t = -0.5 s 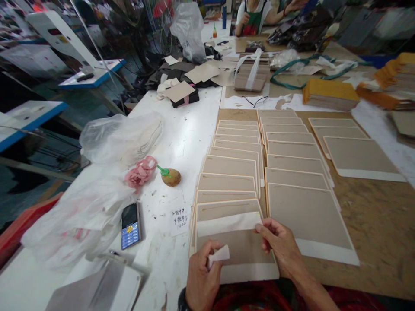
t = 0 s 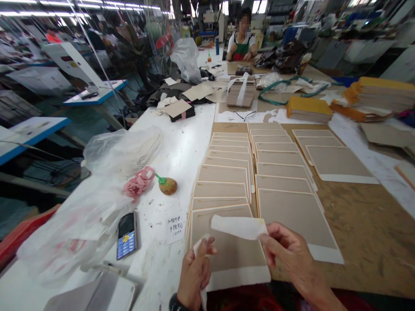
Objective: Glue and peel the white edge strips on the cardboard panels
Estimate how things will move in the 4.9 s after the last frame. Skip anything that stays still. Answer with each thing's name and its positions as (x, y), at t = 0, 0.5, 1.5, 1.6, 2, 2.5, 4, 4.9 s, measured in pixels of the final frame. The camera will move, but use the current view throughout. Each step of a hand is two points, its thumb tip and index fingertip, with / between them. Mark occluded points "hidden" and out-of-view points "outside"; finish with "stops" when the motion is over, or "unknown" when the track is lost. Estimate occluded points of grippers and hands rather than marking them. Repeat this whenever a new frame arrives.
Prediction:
white edge strip: (239, 227) (258, 239) (266, 233) (282, 231) (280, 229) (233, 231) (219, 212) (219, 212)
white edge strip: (201, 251) (215, 277) hidden hidden hidden (194, 239) (211, 232) (212, 233)
left hand: (205, 238)/(212, 242) (220, 228)/(226, 221) (211, 236)/(222, 236) (212, 222)/(220, 225) (223, 194)/(223, 194) (203, 233)/(204, 235) (206, 238)/(209, 221) (207, 237)/(211, 222)
right hand: (260, 235)/(263, 244) (299, 242)/(300, 251) (322, 234)/(330, 235) (330, 241)/(339, 242) (331, 258)/(342, 259) (262, 233)/(259, 236) (245, 213)/(247, 223) (246, 213)/(249, 223)

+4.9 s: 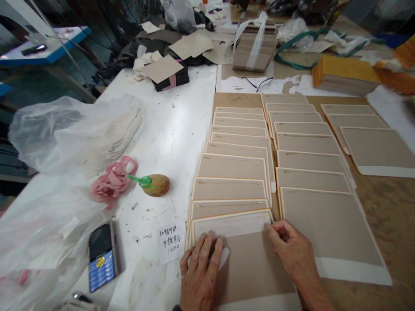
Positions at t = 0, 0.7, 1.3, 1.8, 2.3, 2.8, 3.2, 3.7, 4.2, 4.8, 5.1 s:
white edge strip: (231, 225) (232, 226) (232, 225) (232, 226) (232, 225) (242, 231) (231, 241) (235, 231) stops
white edge strip: (223, 257) (224, 254) (223, 253) (223, 254) (223, 254) (227, 259) (222, 268) hidden hidden hidden (220, 263)
handwritten paper note: (171, 241) (171, 241) (171, 241) (171, 241) (171, 241) (171, 241) (171, 241) (171, 241) (171, 241) (163, 259) (187, 208)
left hand: (216, 263)/(221, 241) (209, 259)/(221, 237) (207, 262)/(221, 238) (205, 264)/(220, 237) (205, 264)/(221, 238) (219, 268)/(221, 242) (221, 281)/(219, 250) (222, 273)/(218, 246) (218, 273)/(217, 246) (220, 276)/(218, 246) (218, 271)/(218, 244)
right hand: (268, 225)/(271, 236) (268, 221)/(272, 233) (270, 236)/(265, 218) (268, 231)/(267, 213) (267, 238)/(266, 218) unknown

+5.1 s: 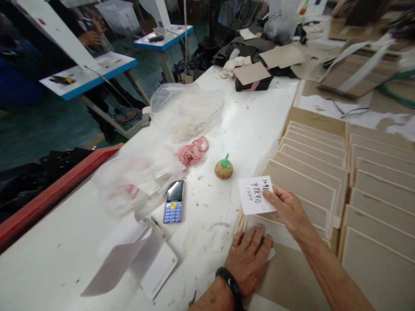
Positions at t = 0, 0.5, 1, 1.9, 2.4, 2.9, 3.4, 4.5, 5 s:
white edge strip: (270, 254) (265, 246) (294, 298) (288, 286) (279, 277) (280, 276) (283, 276) stops
handwritten paper note: (257, 195) (333, 269) (317, 295) (402, 278) (354, 245) (327, 238) (342, 247) (339, 251) (338, 249)
left hand: (267, 260)/(272, 238) (245, 247)/(266, 233) outside/(304, 269) (305, 266)/(330, 255) (319, 265)/(330, 249) (325, 267)/(332, 249) (328, 268)/(335, 249) stops
right hand: (266, 192)/(266, 199) (349, 275)/(365, 299) outside outside/(410, 285) (373, 257)/(355, 246) (346, 242)/(331, 237) (357, 252)/(340, 246) (354, 250)/(338, 249) (354, 251)/(336, 248)

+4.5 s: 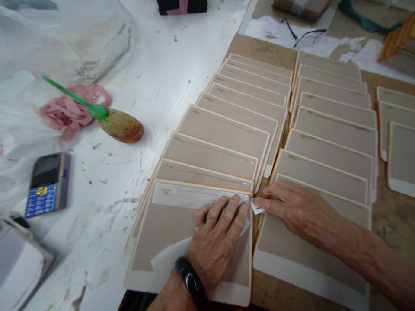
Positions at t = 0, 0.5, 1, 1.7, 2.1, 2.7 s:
handwritten paper note: (257, 207) (258, 205) (277, 205) (258, 213) (258, 215) (254, 212)
right hand: (270, 204)/(255, 206) (270, 205)/(255, 205) (272, 200)/(268, 193) (258, 200)/(260, 202) (257, 201)/(258, 203) (256, 199)/(257, 202)

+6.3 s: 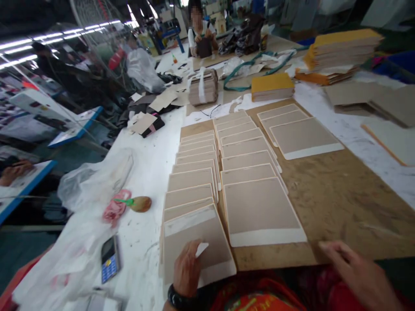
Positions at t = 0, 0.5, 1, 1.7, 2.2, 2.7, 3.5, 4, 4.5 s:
white edge strip: (201, 249) (171, 261) (173, 257) (173, 258) (173, 259) stops
left hand: (196, 250)/(206, 242) (194, 243)/(202, 224) (197, 243)/(205, 224) (201, 237)/(206, 220) (200, 239)/(207, 220) (202, 238)/(207, 219) (201, 239)/(207, 221) (202, 239)/(207, 220) (196, 245)/(198, 227)

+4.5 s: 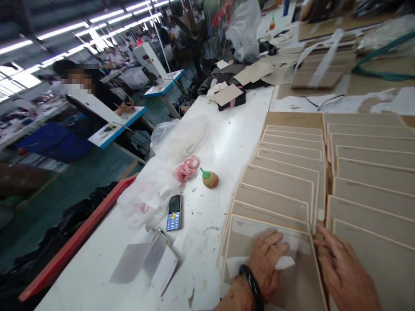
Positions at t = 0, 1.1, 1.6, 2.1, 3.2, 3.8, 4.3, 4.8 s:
white edge strip: (245, 263) (159, 232) (199, 244) (252, 260) (240, 261) (232, 256) (208, 228) (190, 207)
pink cloth rag: (187, 169) (184, 169) (160, 229) (306, 267) (334, 269) (245, 274) (218, 227) (202, 199)
left hand: (284, 269)/(291, 249) (163, 228)/(175, 225) unknown
right hand: (324, 252)/(319, 228) (187, 171)/(187, 170) (170, 251)/(167, 242) (302, 266)/(294, 256) (325, 254)/(331, 265) (260, 288)/(252, 256) (314, 272)/(301, 255) (319, 268)/(309, 246)

